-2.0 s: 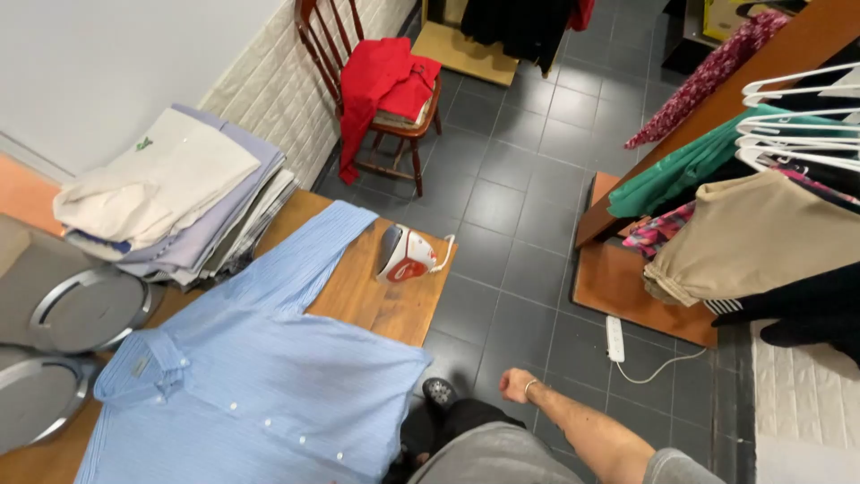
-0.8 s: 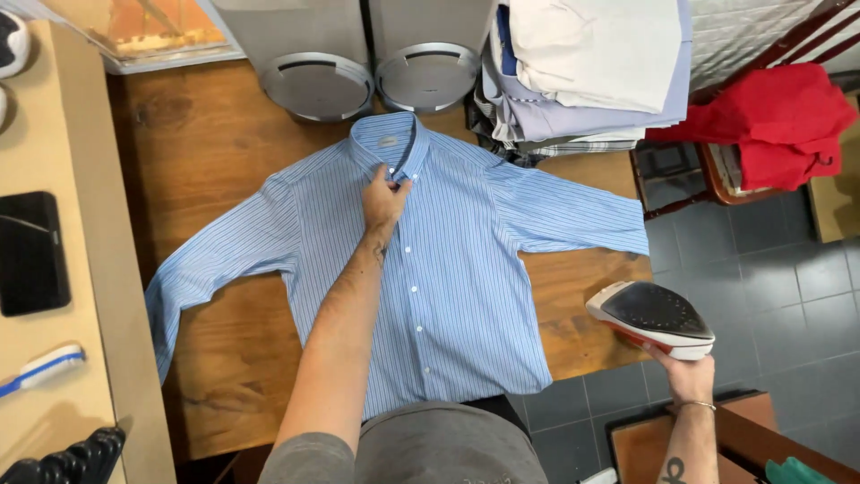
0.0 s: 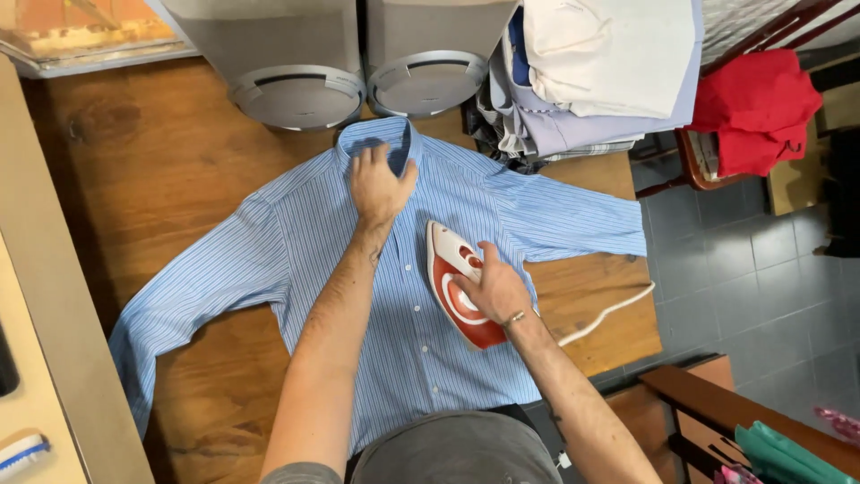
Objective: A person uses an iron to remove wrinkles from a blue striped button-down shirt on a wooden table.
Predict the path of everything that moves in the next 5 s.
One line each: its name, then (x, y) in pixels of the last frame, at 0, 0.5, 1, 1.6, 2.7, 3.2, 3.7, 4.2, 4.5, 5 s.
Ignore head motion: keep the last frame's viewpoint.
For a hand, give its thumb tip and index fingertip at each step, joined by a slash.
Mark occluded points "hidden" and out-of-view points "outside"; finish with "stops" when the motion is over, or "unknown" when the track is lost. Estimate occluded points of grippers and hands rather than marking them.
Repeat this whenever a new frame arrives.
red and white steam iron: (464, 285) (452, 231) (461, 238) (474, 217) (446, 212) (448, 233) (452, 224) (458, 201) (455, 262) (502, 288)
left hand: (413, 166)/(389, 152) (426, 150)/(404, 147) (467, 164)/(470, 147) (457, 150)/(462, 149) (398, 161)/(393, 158) (398, 175)/(389, 175) (386, 168)/(379, 173) stops
right hand: (457, 280)/(479, 247) (451, 226)/(470, 209) (460, 239)/(478, 217) (471, 215)/(492, 199) (444, 221)/(456, 192) (450, 247)/(452, 215) (449, 229)/(456, 198) (452, 197)/(470, 179) (450, 264)/(467, 238) (495, 289)/(514, 271)

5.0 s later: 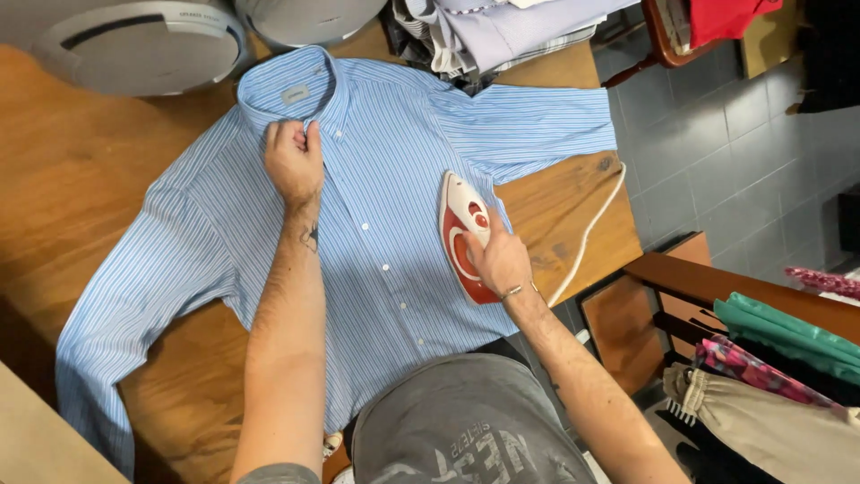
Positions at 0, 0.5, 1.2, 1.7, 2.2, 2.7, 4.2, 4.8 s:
red and white steam iron: (469, 239) (493, 252) (435, 232) (426, 237) (497, 257) (507, 261) (469, 276) (490, 313)
left hand: (315, 124)/(305, 137) (315, 126)/(303, 139) (339, 178)/(331, 162) (352, 182)/(326, 149) (360, 187)/(328, 151) (361, 189)/(327, 150) (359, 187)/(329, 148) (421, 261)/(418, 240)
right hand: (463, 239)/(481, 214) (490, 251)/(511, 236) (430, 238)/(436, 197) (426, 247)/(429, 204) (495, 245)/(513, 222) (509, 250)/(528, 227) (467, 297)/(450, 258) (493, 341)/(470, 311)

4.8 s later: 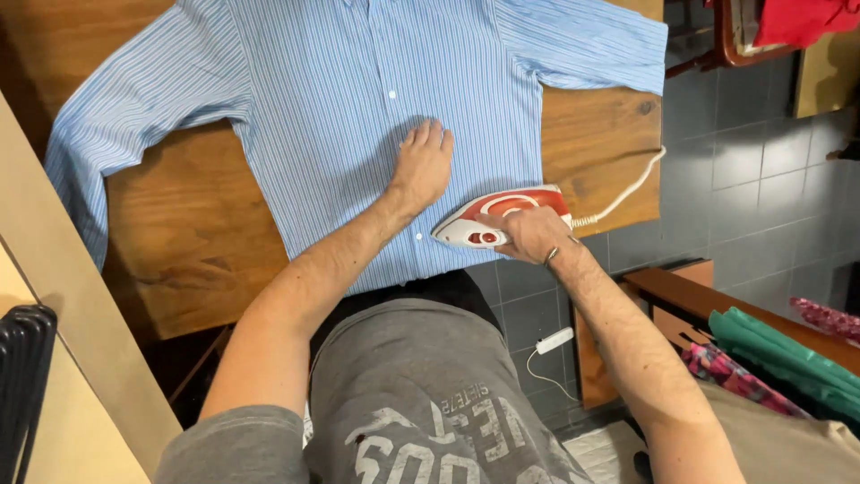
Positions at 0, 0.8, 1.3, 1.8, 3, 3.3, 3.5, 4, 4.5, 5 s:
red and white steam iron: (500, 219) (520, 274) (485, 240) (501, 249) (490, 215) (496, 212) (501, 181) (509, 169) (524, 197) (533, 236)
left hand: (443, 152)/(446, 128) (427, 198)/(420, 162) (433, 266)/(414, 270) (422, 264)/(418, 269) (439, 174)/(450, 107) (419, 155)/(422, 78) (414, 157)/(418, 80) stops
right hand: (497, 248)/(480, 215) (526, 290)/(522, 252) (483, 254)/(485, 216) (500, 277)/(484, 242) (487, 211)/(508, 190) (492, 206)/(514, 183) (500, 171)/(522, 155) (510, 160)/(534, 143) (524, 195)/(548, 179) (530, 233)/(547, 213)

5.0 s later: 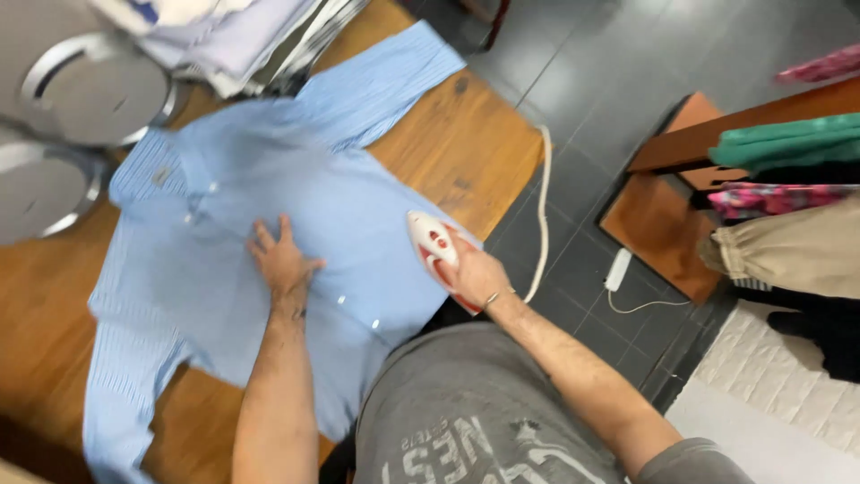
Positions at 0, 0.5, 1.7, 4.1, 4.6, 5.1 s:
red and white steam iron: (445, 255) (402, 206) (408, 218) (429, 247) (417, 253) (410, 249)
right hand: (437, 258)/(444, 228) (390, 209)/(398, 179) (396, 218)/(399, 185) (419, 254)/(419, 222) (408, 265)/(399, 232) (404, 260)/(395, 227)

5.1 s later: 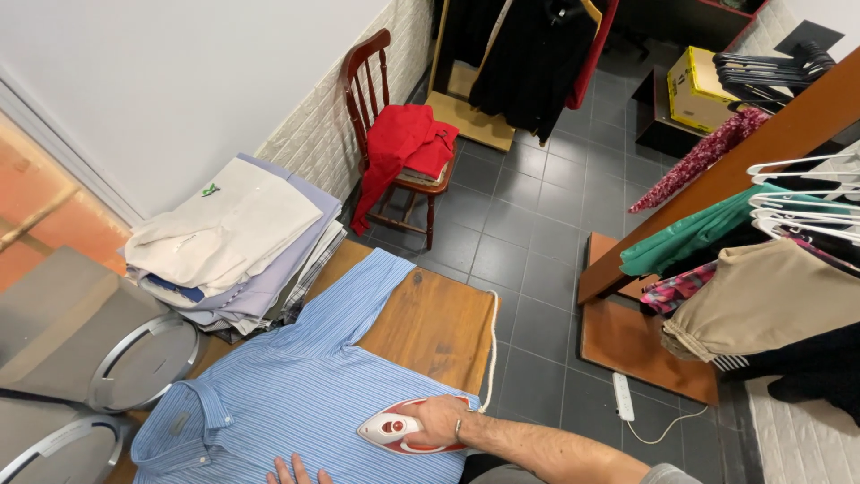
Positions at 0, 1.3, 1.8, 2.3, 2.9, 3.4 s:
red and white steam iron: (408, 426) (284, 384) (282, 384) (261, 383) (274, 407) (383, 404)
right hand: (406, 438)/(390, 411) (267, 379)/(279, 359) (265, 382)/(279, 359) (244, 385)/(248, 366) (264, 411)/(266, 388) (374, 401)/(379, 376)

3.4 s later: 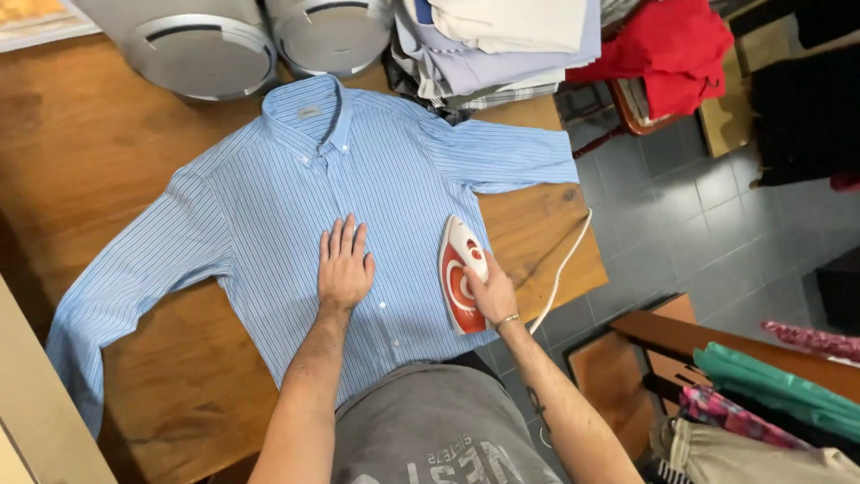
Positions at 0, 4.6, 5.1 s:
red and white steam iron: (464, 274) (630, 402) (633, 391)
right hand: (463, 267)/(477, 249) (624, 419)/(628, 407) (635, 405)/(641, 395)

